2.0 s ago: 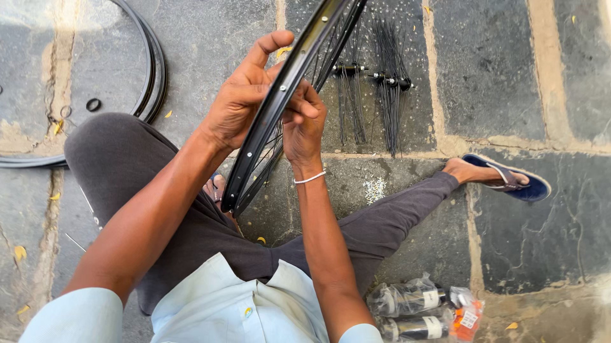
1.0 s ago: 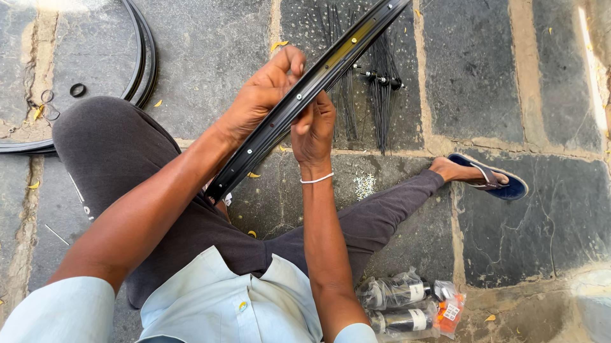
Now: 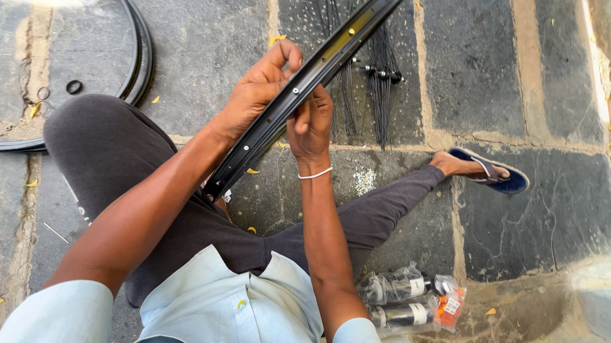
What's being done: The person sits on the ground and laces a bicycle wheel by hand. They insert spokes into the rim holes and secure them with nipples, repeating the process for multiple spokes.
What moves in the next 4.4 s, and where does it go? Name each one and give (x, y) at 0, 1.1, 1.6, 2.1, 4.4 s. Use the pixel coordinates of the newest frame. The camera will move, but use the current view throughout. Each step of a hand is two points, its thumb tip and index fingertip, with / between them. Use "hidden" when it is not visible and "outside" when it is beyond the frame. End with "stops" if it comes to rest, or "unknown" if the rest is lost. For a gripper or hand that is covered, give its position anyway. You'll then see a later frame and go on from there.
black spoked bicycle wheel: (300, 95) (322, 79) hidden hidden (288, 94)
left hand: (301, 78)/(297, 64) (312, 56)/(309, 43) unknown
right hand: (309, 94)/(298, 76) (367, 179)/(366, 179) (342, 177)/(343, 174) (329, 47)/(331, 56) (291, 126)/(293, 109)

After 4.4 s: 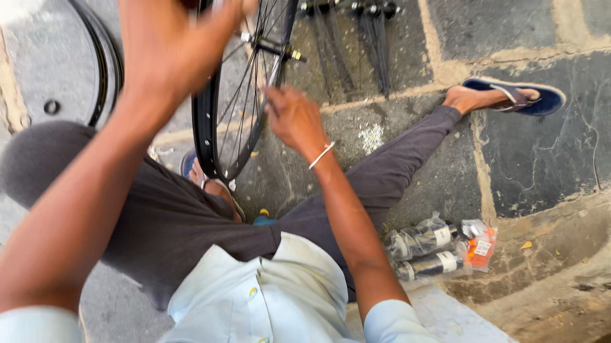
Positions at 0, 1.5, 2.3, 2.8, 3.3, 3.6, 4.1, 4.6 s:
black spoked bicycle wheel: (246, 76) (241, 89) (245, 45) (239, 53) (214, 63) (212, 62) (211, 67) (228, 66)
small silver spoke nipple: hidden hidden hidden outside (301, 2) (279, 5) (235, 11) hidden
left hand: (244, 15)/outside (271, 51)/(253, 40) (266, 47)/(241, 23) (283, 45)/(246, 14) (279, 53)/(242, 14) (280, 55)/(245, 3) (272, 48)/(251, 1) outside/(227, 10)
right hand: (269, 107)/(265, 87) (256, 36)/(254, 32) (354, 130)/(358, 126) (333, 5)/outside (226, 9)/outside (229, 4)/outside (245, 4)/outside (246, 20)/(224, 10)

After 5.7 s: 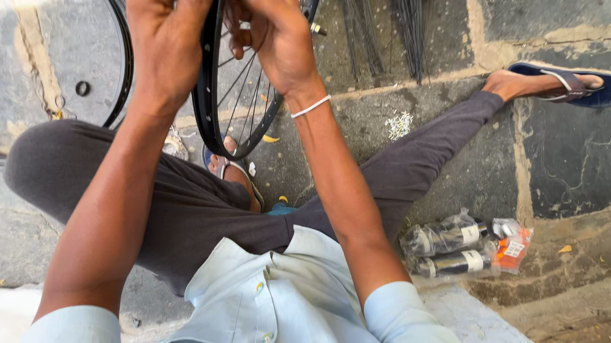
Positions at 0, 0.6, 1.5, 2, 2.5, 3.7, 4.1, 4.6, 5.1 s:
black spoked bicycle wheel: (248, 62) (239, 72) (261, 48) (230, 67) (211, 68) (245, 44) (238, 52) (264, 29) (273, 35)
left hand: outside/(223, 8) (227, 72)/(200, 61) (298, 63)/(266, 23) (304, 69)/(276, 40) (283, 65)/(269, 20) (225, 1)/outside (227, 5)/outside (283, 55)/(247, 33) (299, 58)/(268, 19)
right hand: outside/(233, 13) (284, 36)/(276, 21) (394, 98)/(398, 97) (260, 33)/outside (250, 40)/(229, 1) (258, 15)/(244, 13) (254, 27)/(240, 3) (309, 40)/(310, 34) (280, 47)/(295, 35)

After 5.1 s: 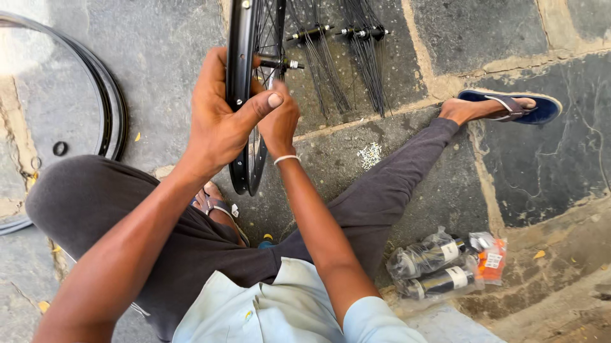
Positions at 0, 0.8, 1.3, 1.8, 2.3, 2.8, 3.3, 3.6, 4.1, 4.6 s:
black spoked bicycle wheel: (258, 81) (245, 89) (256, 102) (250, 91) (248, 92) (219, 98) (222, 84) (238, 85) (240, 101) (242, 97)
left hand: (281, 96)/(255, 68) (265, 81)/(234, 59) (269, 103)/(247, 74) (278, 94)/(252, 71) (283, 100)/(258, 74) (279, 105)/(252, 75) (268, 103)/(250, 69) (239, 73)/(236, 63) (213, 67)/(212, 46) (199, 58)/(202, 51)
right hand: (263, 91)/(276, 81) (270, 112)/(278, 122) (313, 95)/(315, 84) (355, 160)/(357, 157) (344, 79)/(343, 80) (241, 74)/(221, 42) (240, 75)/(224, 50) (258, 70)/(245, 72) (240, 86)/(226, 67) (223, 65)/(201, 66)

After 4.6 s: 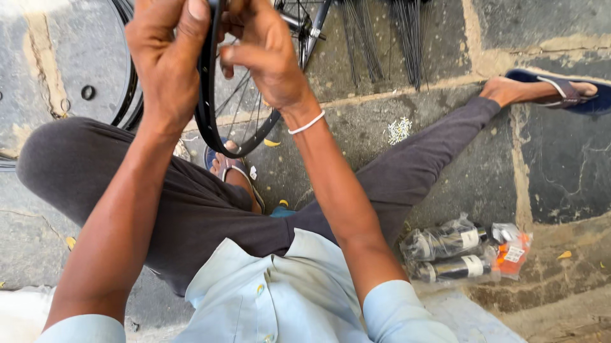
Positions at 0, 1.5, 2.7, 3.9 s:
black spoked bicycle wheel: (256, 62) (267, 76) (271, 67) (266, 51)
left hand: (203, 10)/(209, 3) (267, 21)/(248, 25) (313, 48)/(282, 32) (276, 31)/(269, 28)
right hand: (234, 22)/(210, 22) (279, 36)/(281, 28) (403, 67)/(396, 73) (317, 14)/(314, 4)

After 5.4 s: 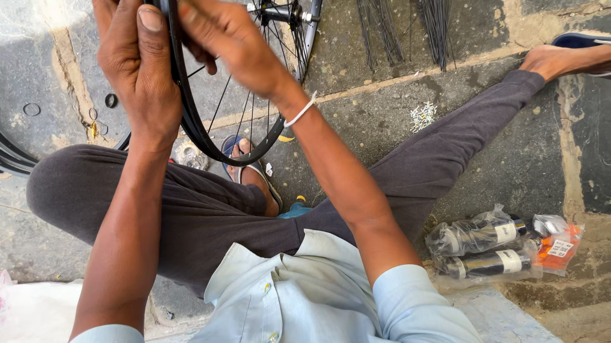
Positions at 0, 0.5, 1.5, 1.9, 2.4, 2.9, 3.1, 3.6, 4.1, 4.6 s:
black spoked bicycle wheel: (243, 62) (253, 31) (252, 12) (252, 15) (251, 11) (251, 57) (243, 59) (234, 25) (226, 19) (190, 29)
left hand: (149, 20)/outside (247, 18)/(207, 0) (261, 18)/outside (266, 22)/outside (262, 23)/outside (249, 65)/(214, 32) (253, 68)/(220, 56) (283, 59)/(246, 38) (283, 60)/(248, 52) (272, 50)/(245, 35)
right hand: (188, 20)/(180, 36) (290, 27)/(284, 29) (302, 21)/(309, 12) outside/(292, 5) (295, 5)/(295, 11) (363, 76)/(372, 48) (414, 95)/(419, 82) (407, 103)/(411, 98) (419, 21)/(412, 23) (209, 40)/outside

